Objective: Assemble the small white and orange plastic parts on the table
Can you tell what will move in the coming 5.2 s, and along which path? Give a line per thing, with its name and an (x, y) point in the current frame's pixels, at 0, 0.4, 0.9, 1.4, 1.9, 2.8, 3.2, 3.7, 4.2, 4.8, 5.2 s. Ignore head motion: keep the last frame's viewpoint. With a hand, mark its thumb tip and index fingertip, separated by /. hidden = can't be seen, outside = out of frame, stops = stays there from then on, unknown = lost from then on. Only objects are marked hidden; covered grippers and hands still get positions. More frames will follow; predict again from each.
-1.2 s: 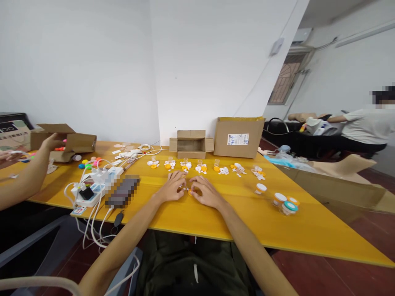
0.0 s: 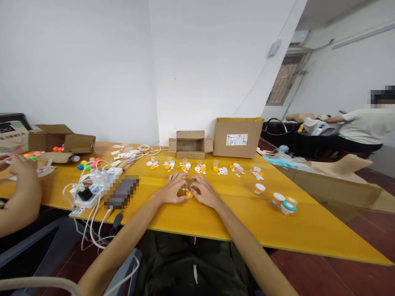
left hand: (188, 199)/(188, 190) (191, 197)/(187, 194) (183, 196)/(185, 192) (184, 197)/(186, 192) (186, 195)/(187, 192) (187, 195)/(186, 193) (187, 195)/(186, 193) (187, 195)/(187, 193) (188, 195)/(187, 193) (187, 196)/(188, 192) (180, 191)/(186, 188)

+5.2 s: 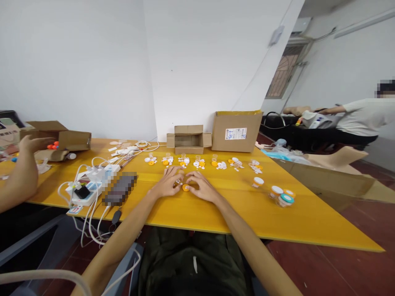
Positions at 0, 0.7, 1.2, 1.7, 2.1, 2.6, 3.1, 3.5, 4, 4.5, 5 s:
right hand: (186, 188)/(184, 187) (185, 192)/(184, 187) (184, 193)/(184, 188) (184, 194)/(183, 187) (183, 193)/(184, 187) (183, 194)/(184, 187) (183, 194)/(184, 188) (183, 194)/(184, 188) (183, 194)/(185, 188) (183, 194)/(184, 188) (196, 177)/(196, 179)

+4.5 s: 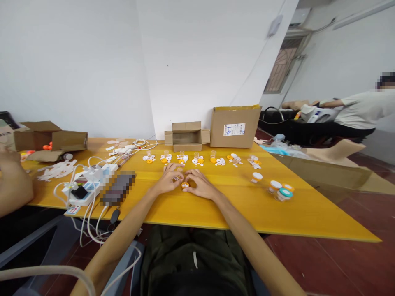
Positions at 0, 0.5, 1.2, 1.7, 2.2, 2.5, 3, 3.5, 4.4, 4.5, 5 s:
left hand: (182, 179)/(183, 182) (183, 182)/(184, 184) (184, 183)/(185, 187) (186, 186)/(186, 187) stops
right hand: (182, 192)/(183, 185) (194, 174)/(195, 177) (184, 186)/(186, 186) stops

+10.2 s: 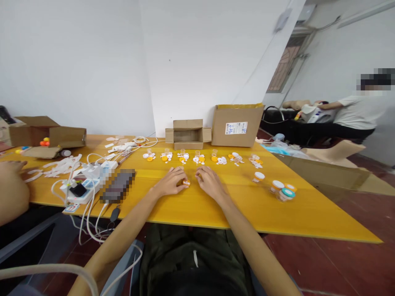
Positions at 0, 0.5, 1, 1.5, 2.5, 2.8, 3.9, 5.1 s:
left hand: (187, 187)/(187, 185) (187, 186)/(187, 183) (187, 187)/(188, 182) (174, 175)/(181, 173) (170, 173)/(177, 171) (170, 173)/(177, 172) (173, 174)/(178, 172) (172, 168)/(173, 168)
right hand: (196, 177)/(193, 178) (200, 175)/(200, 175) (197, 176)/(197, 176) (191, 170)/(190, 173) (186, 177)/(180, 180) (187, 178)/(180, 179) (189, 177)/(183, 178) (188, 176)/(185, 178)

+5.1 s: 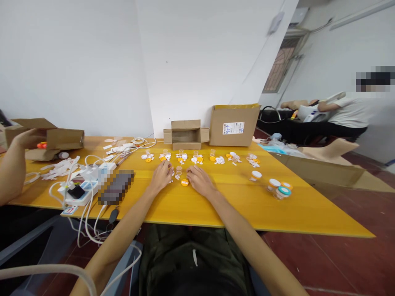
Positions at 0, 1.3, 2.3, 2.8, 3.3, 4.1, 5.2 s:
tiny white plastic peg: (171, 181) (183, 181) (184, 181) (183, 181) hidden hidden (183, 181)
left hand: (170, 168)/(172, 169) (185, 184)/(184, 182) (186, 184)/(185, 180) (186, 184)/(185, 181) (185, 184)/(186, 180) (185, 184)/(187, 179) (186, 184)/(185, 182)

